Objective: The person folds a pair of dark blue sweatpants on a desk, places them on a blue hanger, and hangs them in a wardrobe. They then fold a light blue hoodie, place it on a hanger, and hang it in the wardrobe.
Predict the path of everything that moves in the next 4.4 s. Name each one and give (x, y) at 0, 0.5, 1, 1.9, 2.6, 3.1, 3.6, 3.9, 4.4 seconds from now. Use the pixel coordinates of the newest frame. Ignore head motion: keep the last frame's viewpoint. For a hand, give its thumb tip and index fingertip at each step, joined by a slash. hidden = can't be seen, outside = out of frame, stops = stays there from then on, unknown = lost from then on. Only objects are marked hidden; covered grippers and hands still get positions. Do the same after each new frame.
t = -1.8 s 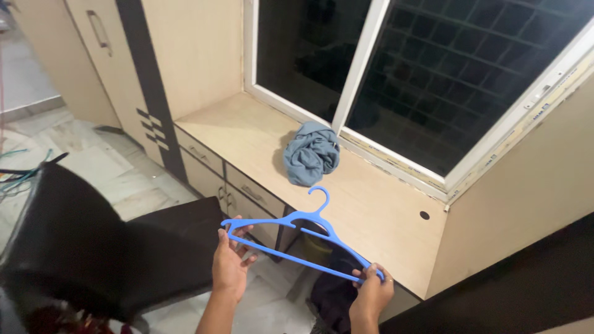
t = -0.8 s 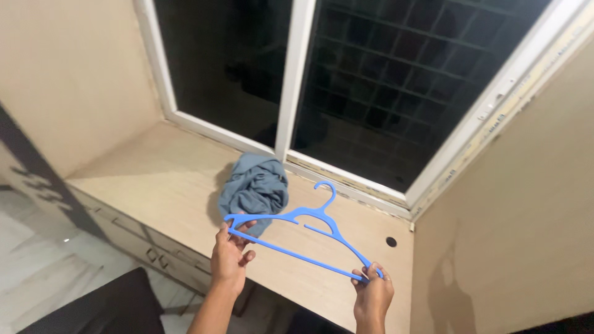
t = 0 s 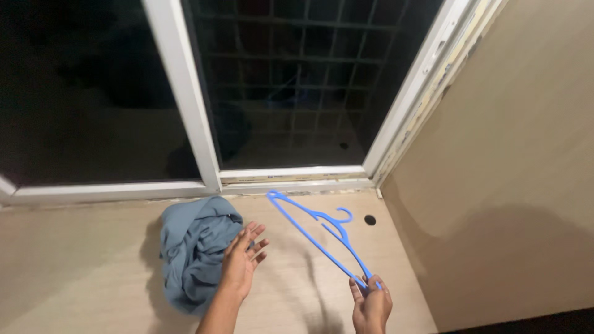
blue plastic hanger: (328, 234) (358, 249) (371, 244) (342, 307) stops
light blue hoodie: (199, 252) (199, 252) (199, 252) (199, 252) (234, 247) (270, 284) (283, 251) (273, 281) (272, 268)
left hand: (245, 231)/(254, 225) (323, 250)/(324, 248) (352, 278)/(353, 259) (322, 310)/(326, 303) (226, 259)/(216, 244) (234, 291)/(242, 294) (125, 198)/(118, 206) (209, 236)/(196, 215) (227, 321)/(233, 304)
right hand: (375, 277)/(371, 274) (371, 304)/(376, 303) (364, 293)/(387, 296) (331, 307)/(343, 297) (224, 295)/(258, 280) (268, 298)/(290, 283) (352, 314)/(375, 309) (307, 287)/(334, 266) (297, 302)/(295, 284)

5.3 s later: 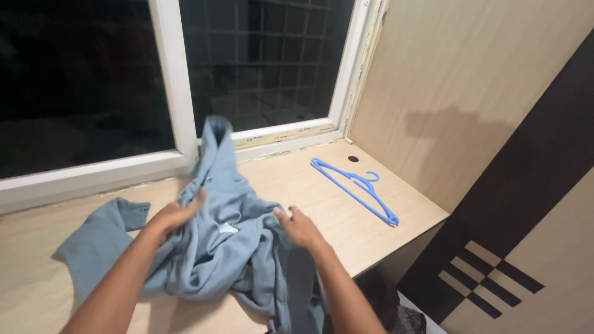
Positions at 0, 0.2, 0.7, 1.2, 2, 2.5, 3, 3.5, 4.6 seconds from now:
light blue hoodie: (223, 246) (220, 249) (222, 253) (269, 220) (341, 113) (298, 116) (246, 184) (219, 257) (218, 265)
left hand: (202, 202)/(189, 211) (194, 220)/(178, 220) (177, 243)/(155, 236) (249, 141)/(240, 136) outside outside (163, 53)/(134, 7) (200, 216)/(189, 195) (225, 214)/(220, 203)
right hand: (275, 214)/(288, 208) (281, 227)/(284, 231) (276, 211)/(297, 231) (309, 177)/(301, 185) outside outside (382, 41)/(381, 34) (266, 190)/(262, 173) (289, 207)/(289, 215)

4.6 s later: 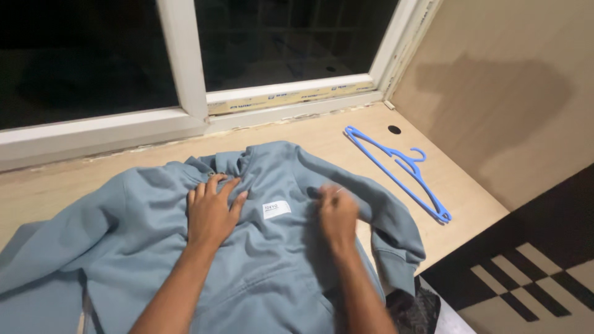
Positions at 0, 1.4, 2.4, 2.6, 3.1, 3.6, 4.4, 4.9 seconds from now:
blue plastic hanger: (401, 169) (266, 153) (283, 161) (277, 162) (273, 142) (276, 128) (247, 142) (248, 138)
light blue hoodie: (243, 255) (243, 255) (221, 241) (224, 245) (227, 245) (224, 244) (225, 252) (215, 245)
left hand: (246, 196)/(239, 180) (198, 167)/(193, 162) (165, 161)/(147, 137) (197, 172)/(172, 167) (159, 158)/(155, 157) (171, 155)/(165, 159) (198, 186)/(176, 186) (246, 136)/(237, 124)
right hand: (327, 189)/(325, 197) (275, 169)/(277, 168) (316, 174)/(349, 170) (333, 176)/(356, 165) (340, 168)/(353, 157) (356, 158)/(369, 146) (336, 131)/(352, 110) (330, 142)/(342, 126)

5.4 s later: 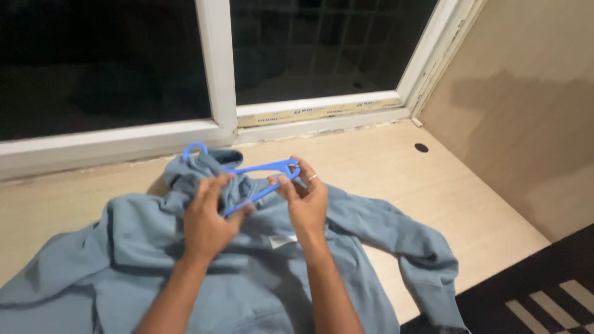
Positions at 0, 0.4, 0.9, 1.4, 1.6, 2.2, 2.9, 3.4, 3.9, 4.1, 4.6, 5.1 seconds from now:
blue plastic hanger: (232, 178) (228, 178) (235, 185) (236, 187) (235, 185) (219, 192) (232, 187) (176, 154) (183, 164) (183, 164) (190, 157) (269, 119)
light blue hoodie: (237, 264) (233, 265) (240, 268) (235, 270) (237, 270) (229, 271) (236, 264) (236, 259) (225, 265) (223, 272) (219, 274) (246, 249)
left hand: (250, 205)/(230, 178) (252, 208)/(237, 195) (259, 209)/(242, 208) (253, 209)/(237, 206) (249, 210)/(235, 207) (236, 218)/(232, 209) (263, 213)/(263, 208) (249, 193)/(249, 187) (177, 194)/(177, 180) (182, 205)/(168, 194) (181, 149)/(183, 154) (242, 59)/(239, 61)
right hand: (282, 179)/(292, 159) (284, 172)/(282, 158) (236, 193)/(235, 182) (307, 173)/(318, 156) (300, 173)/(301, 167) (271, 182)/(291, 165) (292, 190)/(290, 174) (233, 235)/(216, 212) (239, 202)/(254, 170) (231, 231)/(237, 199) (233, 238)/(241, 212) (303, 161)/(329, 138)

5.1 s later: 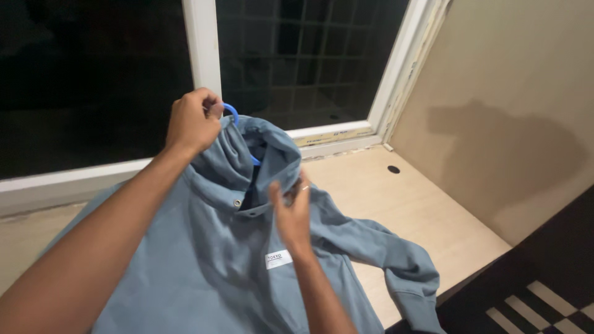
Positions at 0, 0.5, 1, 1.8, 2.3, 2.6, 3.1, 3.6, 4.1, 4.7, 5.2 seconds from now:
blue plastic hanger: (244, 151) (269, 82) (278, 83) (346, 79) (366, 104) (399, 104) (405, 70) (432, 86) (410, 96) (392, 122) (445, 128)
light blue hoodie: (227, 255) (245, 246) (257, 249) (294, 253) (321, 230) (352, 244) (353, 223) (365, 240) (359, 242) (339, 240) (382, 249)
left hand: (221, 107)/(219, 108) (247, 53)/(257, 54) (270, 43)/(275, 46) (324, 140)/(316, 92) (286, 62)/(253, 47) (420, 113)/(369, 107) (430, 46)/(379, 64) (475, 75)/(416, 79) (377, 102)/(350, 86) (296, 98)/(279, 131) (397, 145)/(368, 130)
right hand: (273, 183)/(293, 163) (259, 109)/(279, 74) (265, 111)/(271, 90) (352, 44)/(351, 54) (412, 32)/(407, 43) (459, 12)/(450, 29) (462, 68)/(518, 13) (444, 108)/(454, 119) (455, 141)/(481, 158) (416, 197)/(448, 173) (474, 199)/(518, 162)

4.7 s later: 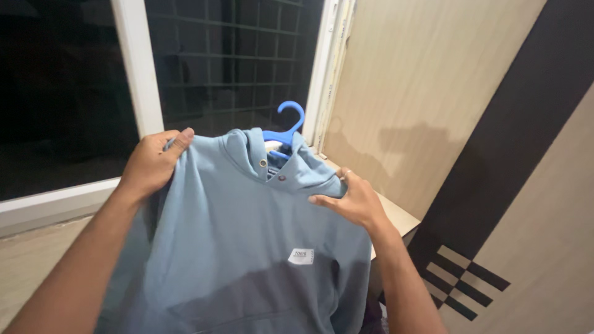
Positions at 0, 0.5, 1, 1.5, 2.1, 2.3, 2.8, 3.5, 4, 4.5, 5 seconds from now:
blue plastic hanger: (280, 142) (318, 142) (444, 150) outside outside outside outside outside outside outside outside
light blue hoodie: (251, 250) (286, 250) (379, 250) (522, 231) outside outside outside outside outside outside outside
left hand: (192, 131)/(183, 161) (283, 160)/(262, 151) (397, 160)/(375, 149) (536, 162)/(506, 149) outside outside outside outside outside outside outside
right hand: (312, 201)/(337, 178) (349, 194)/(375, 161) (480, 194)/(498, 195) outside outside outside outside outside outside outside outside

